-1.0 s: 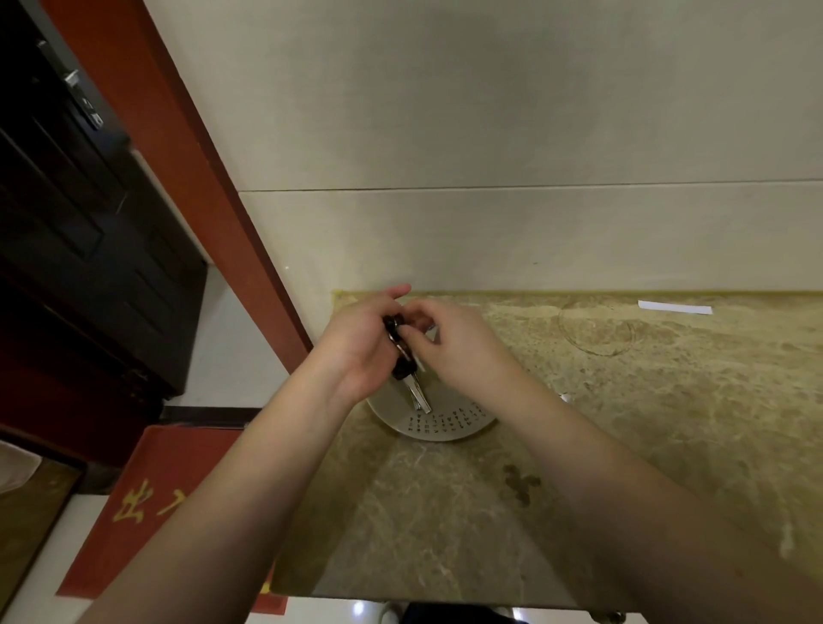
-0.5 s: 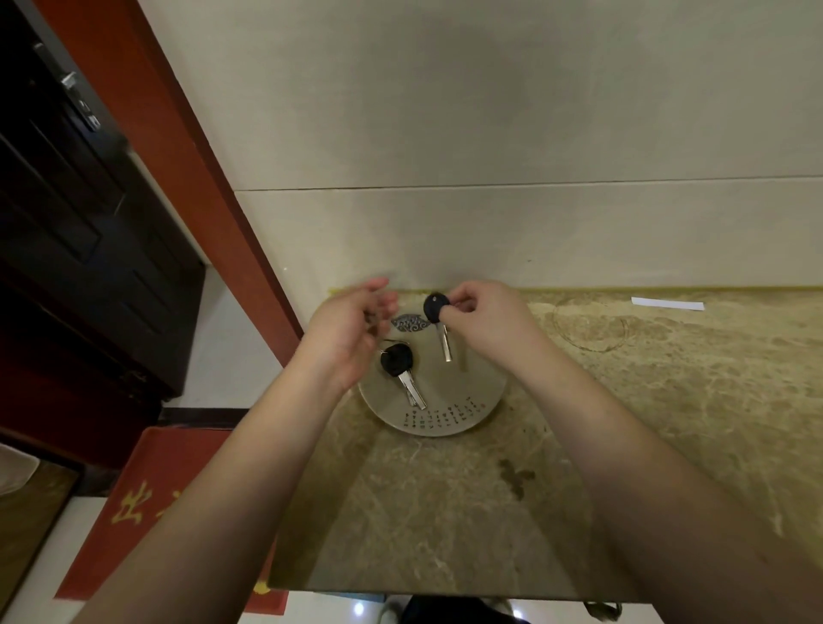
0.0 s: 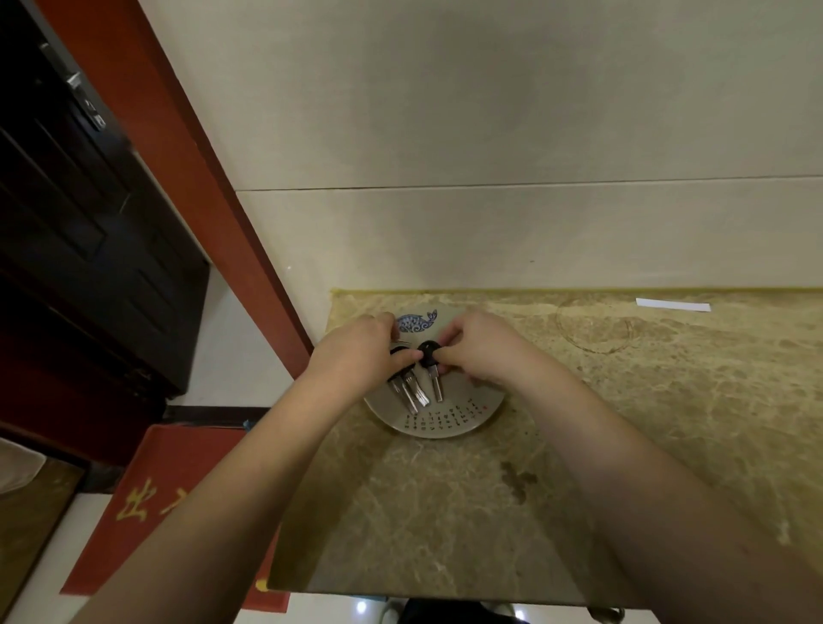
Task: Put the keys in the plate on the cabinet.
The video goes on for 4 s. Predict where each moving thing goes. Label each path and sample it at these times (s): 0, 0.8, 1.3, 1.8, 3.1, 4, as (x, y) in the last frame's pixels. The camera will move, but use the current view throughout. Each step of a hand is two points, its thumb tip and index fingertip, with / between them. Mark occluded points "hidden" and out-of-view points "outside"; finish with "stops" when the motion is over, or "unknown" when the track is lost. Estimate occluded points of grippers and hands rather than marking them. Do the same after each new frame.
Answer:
left hand: (420, 347)/(391, 330) (416, 372)/(412, 346) (416, 357)/(408, 324) (398, 358)/(396, 337) (444, 313)/(470, 302) (402, 317)/(432, 294)
right hand: (434, 352)/(434, 360) (436, 355)/(434, 363) (408, 350)/(420, 354) (410, 359)/(422, 363) (451, 310)/(440, 312) (447, 333)/(447, 333)

